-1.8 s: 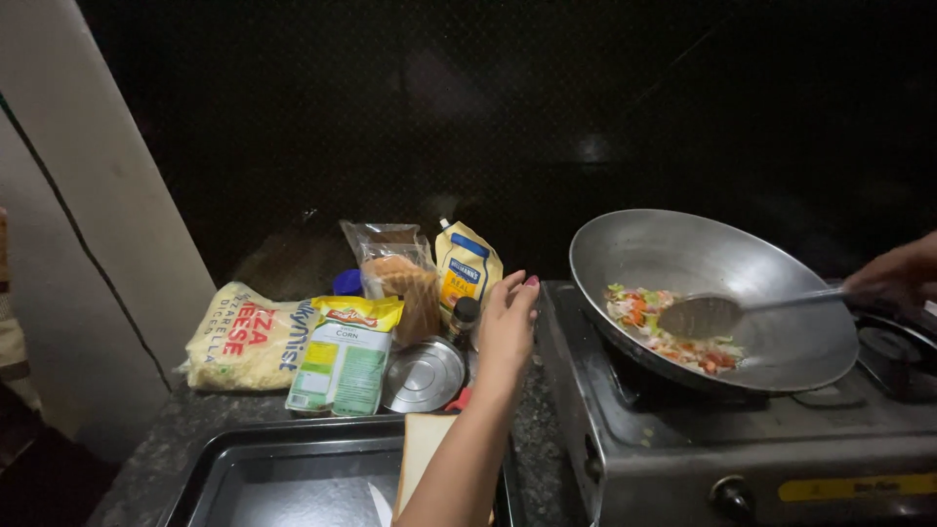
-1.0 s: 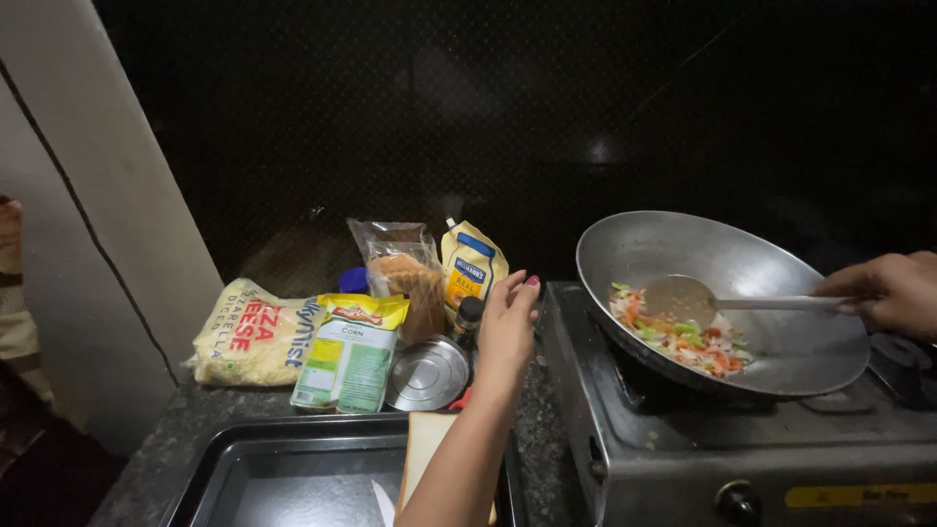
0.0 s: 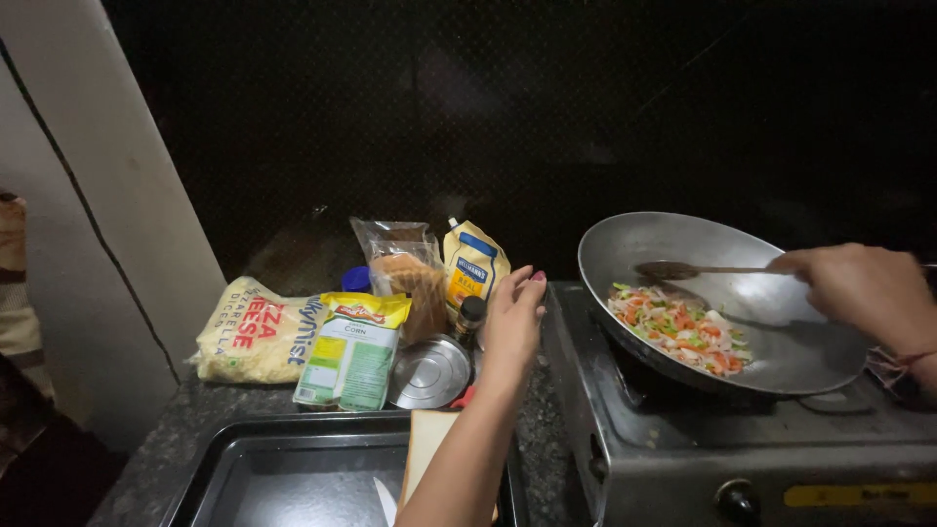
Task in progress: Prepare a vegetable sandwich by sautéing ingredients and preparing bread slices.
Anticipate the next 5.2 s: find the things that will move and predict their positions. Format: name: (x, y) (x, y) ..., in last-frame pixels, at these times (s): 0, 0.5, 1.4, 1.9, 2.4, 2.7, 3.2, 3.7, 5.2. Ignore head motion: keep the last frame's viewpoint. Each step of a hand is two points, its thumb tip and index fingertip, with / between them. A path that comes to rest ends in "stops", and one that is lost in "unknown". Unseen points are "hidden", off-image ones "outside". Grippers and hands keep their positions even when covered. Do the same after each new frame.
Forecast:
steel slotted spoon: (732, 271) (793, 279) (798, 263) (650, 257) (490, 366) (470, 390) (449, 392) (428, 384) (428, 384)
yellow and green sweet corn packet: (351, 350) (351, 350) (351, 350) (351, 350) (351, 350) (351, 350) (351, 350) (342, 352) (306, 396)
left hand: (537, 279)/(530, 267) (540, 281)/(531, 269) (541, 279)/(533, 268) (515, 285)/(509, 275) (347, 334)/(350, 324) (285, 372)/(295, 368) (283, 402)/(262, 378) (302, 376)/(300, 373) (271, 393)/(287, 390)
right hand: (827, 293)/(790, 268) (873, 295)/(848, 277) (876, 297)/(855, 280) (719, 287)/(707, 284) (526, 382)/(517, 369) (483, 401)/(488, 390) (434, 394)/(452, 388) (341, 366)/(360, 353) (305, 390)/(314, 381)

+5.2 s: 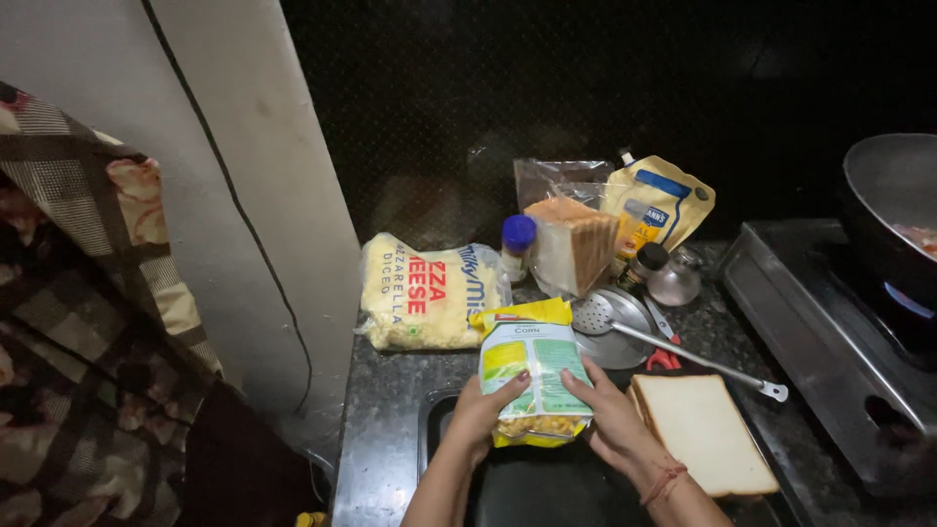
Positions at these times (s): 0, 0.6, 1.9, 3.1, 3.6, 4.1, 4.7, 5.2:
yellow and green sweet corn packet: (531, 373) (530, 380) (532, 379) (516, 321) (516, 332) (524, 322) stops
left hand: (528, 378)/(529, 371) (514, 379)/(507, 375) (513, 375)/(508, 367) (519, 343)/(504, 294) (499, 307)/(481, 287) (533, 291)/(527, 279) (534, 291)/(517, 282) (524, 293)/(519, 279)
right hand: (568, 373)/(557, 358) (565, 440)/(565, 372) (593, 444)/(592, 432) (560, 356)/(571, 312) (558, 299)/(560, 283) (583, 316)/(591, 294) (660, 359)/(664, 367) (674, 350)/(673, 337)

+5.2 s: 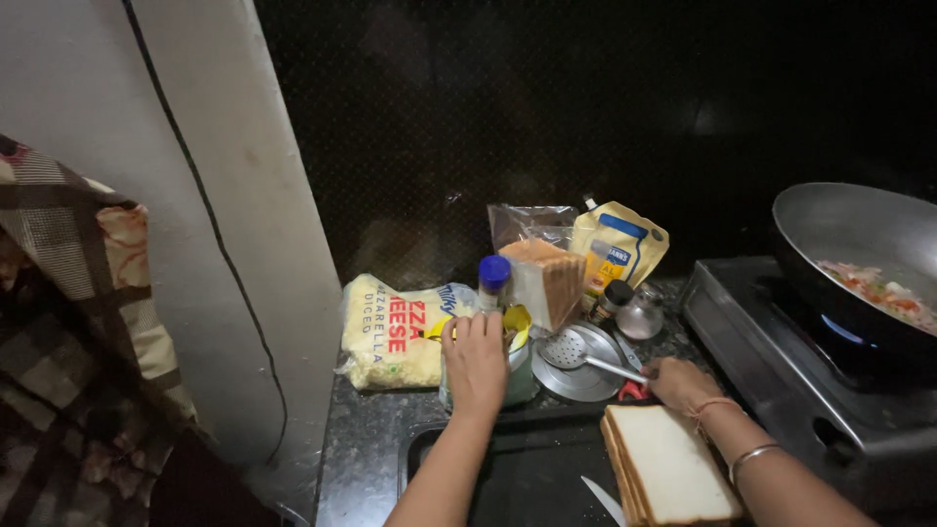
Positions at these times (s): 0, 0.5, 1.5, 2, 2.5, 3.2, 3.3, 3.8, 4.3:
red-handled scissors: (637, 372) (637, 372) (643, 372) (656, 374) (672, 377) (687, 386) (686, 386) (695, 402) (719, 422)
right hand: (646, 386)/(645, 373) (649, 371)/(652, 354) (659, 382)/(662, 369) (671, 399)/(667, 375) (692, 388)/(687, 373) (715, 401)/(698, 379) (715, 401)/(697, 381) (723, 418)/(705, 394) (750, 453)/(729, 419)

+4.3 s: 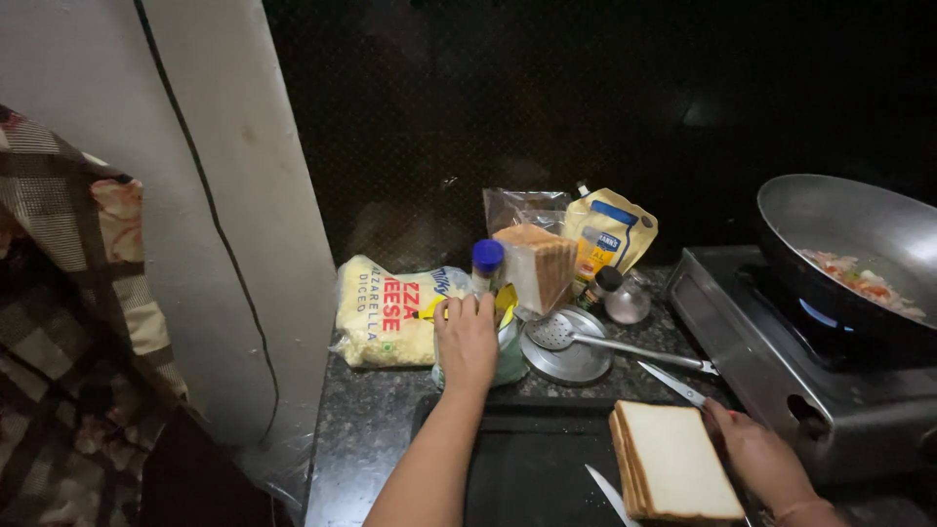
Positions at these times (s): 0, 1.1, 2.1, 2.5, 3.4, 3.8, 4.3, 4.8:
red-handled scissors: (698, 401) (687, 396) (704, 409) (736, 438) (692, 371) (607, 346) (575, 333) (564, 337)
left hand: (490, 313)/(488, 301) (487, 315)/(486, 301) (488, 315)/(485, 303) (492, 315)/(488, 304) (496, 316)/(489, 299) (491, 315)/(494, 304) (483, 309)/(487, 299) (483, 308)/(466, 290)
right hand: (727, 434)/(709, 401) (718, 424)/(703, 394) (719, 430)/(721, 425) (748, 486)/(752, 441) (706, 415)/(723, 355) (611, 397)/(610, 325) (588, 390)/(574, 323) (567, 392)/(568, 324)

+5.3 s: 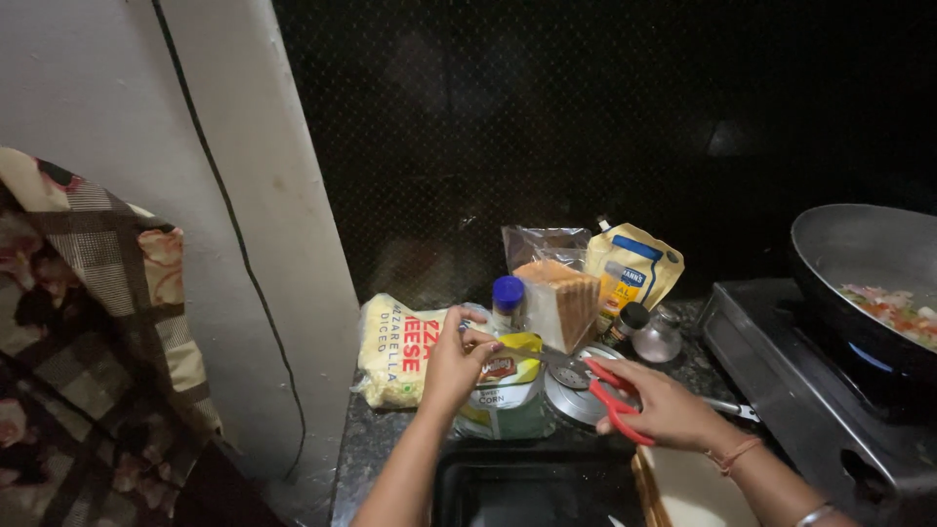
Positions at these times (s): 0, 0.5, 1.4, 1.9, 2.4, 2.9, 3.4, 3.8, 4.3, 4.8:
red-handled scissors: (587, 373) (601, 345) (576, 343) (555, 359) (545, 366) (541, 353) (586, 373) (552, 395) (544, 391) (545, 390)
left hand: (498, 346)/(482, 322) (489, 338)/(490, 331) (533, 342)/(533, 334) (533, 336)/(527, 325) (531, 332)/(524, 321) (479, 279)/(482, 270) (474, 319)/(464, 317) (485, 310)/(478, 308) (496, 321)/(479, 323) (480, 321)/(482, 315)
right hand: (597, 434)/(587, 353) (626, 400)/(603, 325) (613, 377)/(579, 322) (578, 410)/(561, 341) (558, 411)/(552, 344) (555, 395)/(545, 342) (587, 392)/(590, 351) (557, 404)/(548, 385) (546, 404)/(546, 390) (545, 342)/(541, 332)

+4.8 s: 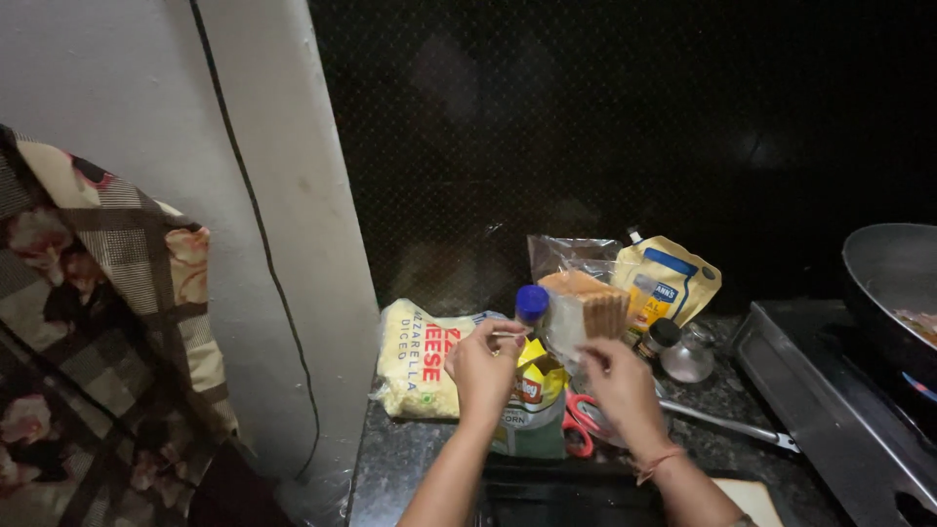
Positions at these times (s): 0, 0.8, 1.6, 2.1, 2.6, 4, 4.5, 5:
yellow and green sweet corn packet: (527, 407) (532, 406) (509, 394) stops
left hand: (516, 339)/(518, 332) (513, 343)/(505, 336) (549, 438)/(535, 388) outside/(612, 490) outside/(631, 478) (679, 523)/(656, 483) (663, 524)/(645, 486) (650, 522)/(631, 483)
right hand: (582, 363)/(577, 351) (583, 347)/(584, 329) (638, 432)/(641, 401) (729, 524)/(762, 481) outside/(776, 494) outside/(774, 499) (730, 365)/(753, 325) (720, 354)/(735, 328)

